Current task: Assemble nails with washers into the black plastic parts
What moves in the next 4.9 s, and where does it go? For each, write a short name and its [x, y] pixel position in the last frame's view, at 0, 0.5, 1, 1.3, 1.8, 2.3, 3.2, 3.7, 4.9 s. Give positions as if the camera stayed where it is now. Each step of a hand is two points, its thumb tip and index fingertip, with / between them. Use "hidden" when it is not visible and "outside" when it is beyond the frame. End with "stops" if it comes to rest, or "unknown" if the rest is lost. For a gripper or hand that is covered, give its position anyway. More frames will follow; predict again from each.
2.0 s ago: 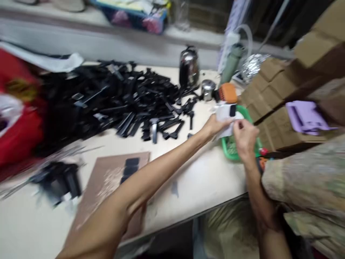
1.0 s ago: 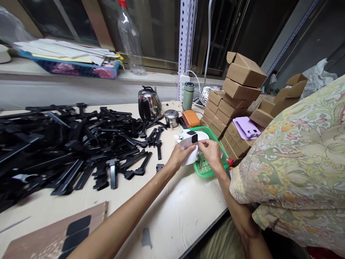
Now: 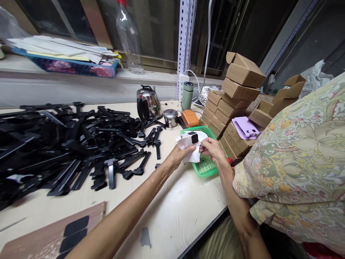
white sticker backing sheet: [189, 145] [188, 144] [182, 138] stops
black adhesive pad: hidden hidden hidden hidden hidden [29, 217] [76, 208] [73, 209] [81, 206]
left hand: [198, 147]/[195, 142] [197, 146]/[193, 142] [197, 138]/[195, 139] [188, 142]/[188, 149] [112, 188]/[104, 197] [13, 226]/[8, 233] [55, 222]/[59, 225] [54, 223]/[56, 227] [58, 217]/[64, 216]
right hand: [199, 143]/[200, 144] [196, 143]/[198, 144] [226, 133]/[225, 133] [203, 140]/[202, 143] [110, 187]/[118, 199] [74, 197]/[82, 192] [95, 201]/[92, 205] [94, 200]/[91, 206] [93, 202]/[99, 191]

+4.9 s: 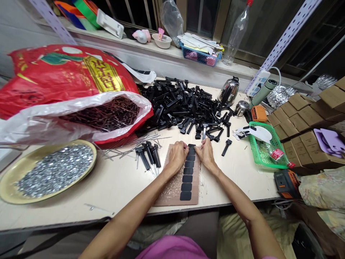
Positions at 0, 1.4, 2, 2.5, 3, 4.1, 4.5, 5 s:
black plastic part with nail: [157, 155] [157, 155] [157, 155] [157, 155] [157, 155] [157, 155] [151, 154] [143, 152]
left hand: [186, 147]/[185, 148] [185, 148]/[189, 144] [181, 156]/[189, 151] [181, 158]/[190, 149] [179, 158]/[189, 152] [135, 159]/[134, 162] [79, 185]/[86, 181] [62, 174]/[65, 180]
right hand: [196, 148]/[199, 143] [199, 146]/[192, 144] [198, 154]/[191, 150] [196, 154]/[188, 149] [187, 147]/[189, 148] [186, 145]/[184, 147] [157, 161]/[157, 166] [141, 157]/[143, 159]

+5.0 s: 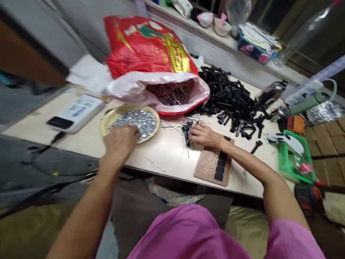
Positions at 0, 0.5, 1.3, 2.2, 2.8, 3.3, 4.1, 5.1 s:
black plastic part with nail: [191, 133] [211, 125] [187, 134] [206, 142] [240, 157] [238, 158] [237, 155] [237, 158]
small silver washer: hidden hidden [174, 131] [200, 139] [210, 141] [211, 143] [208, 144] [211, 146]
left hand: [139, 133]/[139, 138] [141, 135]/[133, 137] [174, 128]/[170, 131] [202, 137]/[197, 136] [212, 139]/[205, 138] [212, 140]/[206, 140] [209, 142]/[206, 142] [213, 143]/[208, 144]
right hand: [191, 137]/[190, 139] [208, 125]/[203, 125] [189, 140]/[176, 130] [206, 142]/[201, 141] [214, 143]/[213, 144] [213, 143]/[211, 145] [212, 144]/[209, 146] [210, 146]/[211, 147]

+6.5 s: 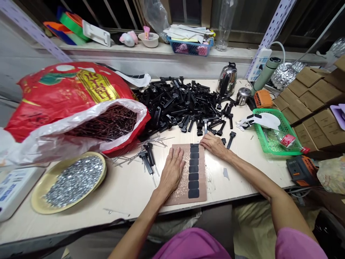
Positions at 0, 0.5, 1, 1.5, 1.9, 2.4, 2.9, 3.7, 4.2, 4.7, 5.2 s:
black plastic part with nail: [223, 142] [227, 151] [224, 149] [182, 214] hidden hidden hidden hidden hidden hidden hidden
black plastic part with nail: [146, 161] [146, 161] [146, 161] [146, 161] [137, 157] [148, 161] [136, 164] [114, 159] [136, 155] [149, 152] [157, 152]
small silver washer: hidden hidden hidden hidden hidden hidden hidden [74, 170] [104, 160] [122, 155] [132, 152]
left hand: [182, 163]/[184, 151] [182, 162]/[184, 151] [183, 161]/[185, 150] [147, 165]/[145, 171] [140, 170]/[143, 172] [85, 169]/[94, 167] [90, 168]/[98, 168] [69, 169]/[71, 174] [98, 160]/[103, 157] [117, 157]/[122, 154] [128, 154]/[134, 153]
right hand: [200, 145]/[200, 148] [202, 153]/[203, 154] [200, 150]/[200, 153] [176, 204]/[173, 209] [148, 219]/[134, 220] [142, 165]/[137, 166] [126, 167]/[125, 167] [103, 166]/[101, 166] [127, 159]/[126, 159] [144, 155]/[144, 158] [149, 152]/[153, 154]

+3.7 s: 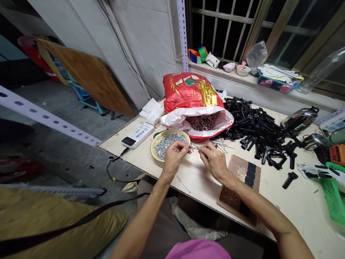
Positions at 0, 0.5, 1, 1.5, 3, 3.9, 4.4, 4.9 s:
black plastic part with nail: [205, 150] [217, 155] [225, 157] [233, 160] [230, 162] [232, 164] [271, 182] [276, 194]
small silver washer: [190, 147] [205, 149] [216, 151] [222, 153] [226, 158] [222, 153] [238, 165] [241, 169]
left hand: [190, 145]/[186, 148] [206, 148]/[203, 146] [218, 152]/[212, 150] [226, 154]/[219, 153] [228, 155]/[223, 156] [223, 152]/[220, 153] [238, 161]/[236, 163] [244, 167]/[236, 166]
right hand: [199, 152]/[194, 151] [213, 155]/[208, 154] [222, 158]/[219, 159] [229, 158]/[226, 160] [227, 160]/[225, 161] [225, 161]/[224, 157] [247, 168]/[243, 166] [249, 173]/[246, 175]

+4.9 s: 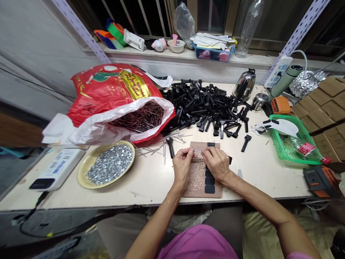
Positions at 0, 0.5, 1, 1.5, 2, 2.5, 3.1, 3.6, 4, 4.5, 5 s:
black plastic part with nail: [229, 160] [225, 159] [224, 158] [224, 157] [242, 146] [241, 145] [241, 145] [241, 146] [240, 144] [244, 196] [248, 177]
left hand: [194, 148]/[191, 150] [192, 147]/[191, 149] [189, 146]/[188, 147] [188, 145]/[191, 147] [198, 160]/[198, 149] stops
right hand: [203, 151]/[203, 154] [199, 151]/[200, 153] [198, 151]/[197, 151] [201, 149]/[198, 151] [221, 143]/[220, 144] [218, 142]/[218, 144] [218, 146]/[218, 147] [218, 147]/[218, 149] [218, 143]/[218, 145] [220, 213]/[221, 214] [223, 181]/[220, 182]

